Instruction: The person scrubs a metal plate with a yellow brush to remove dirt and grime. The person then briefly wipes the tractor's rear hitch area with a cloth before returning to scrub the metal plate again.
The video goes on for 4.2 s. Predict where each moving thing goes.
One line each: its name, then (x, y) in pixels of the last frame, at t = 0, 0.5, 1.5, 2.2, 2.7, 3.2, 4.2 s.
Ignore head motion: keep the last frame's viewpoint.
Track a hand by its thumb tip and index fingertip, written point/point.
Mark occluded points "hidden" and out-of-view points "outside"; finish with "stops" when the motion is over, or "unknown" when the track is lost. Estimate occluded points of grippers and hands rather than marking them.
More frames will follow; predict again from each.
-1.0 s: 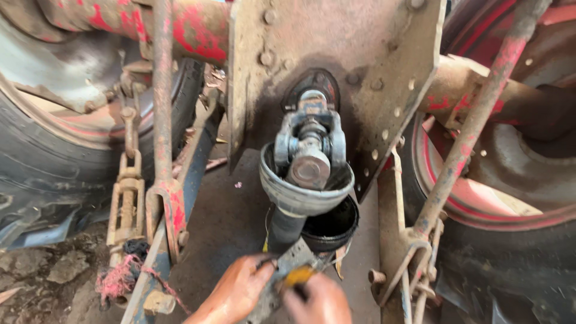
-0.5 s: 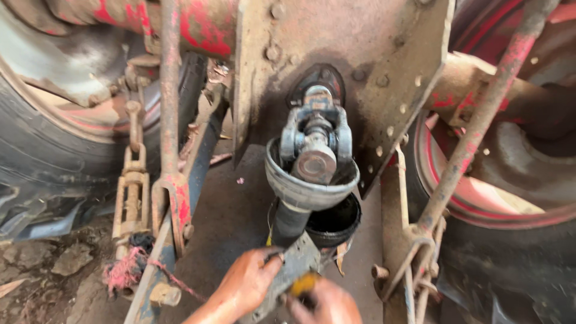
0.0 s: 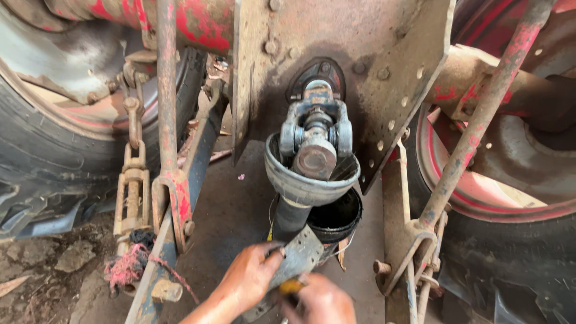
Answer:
perforated gray metal plate: (286, 268) (291, 265) (294, 281) (294, 286) (298, 282) (299, 281) (294, 279)
yellow scrub brush: (291, 287) (312, 269) (339, 250) (333, 253) (321, 254) (334, 248) (322, 254)
left hand: (281, 253)/(286, 252) (281, 254)/(281, 250) (286, 266)/(281, 262) (292, 273)/(290, 271) (290, 277)/(291, 271) (291, 276)/(289, 275) (287, 269)/(288, 262)
right hand: (286, 307)/(286, 291) (298, 285)/(302, 270) (323, 255)/(327, 254) (317, 256)/(321, 255) (306, 264)/(308, 256) (321, 256)/(319, 251) (307, 268)/(313, 268)

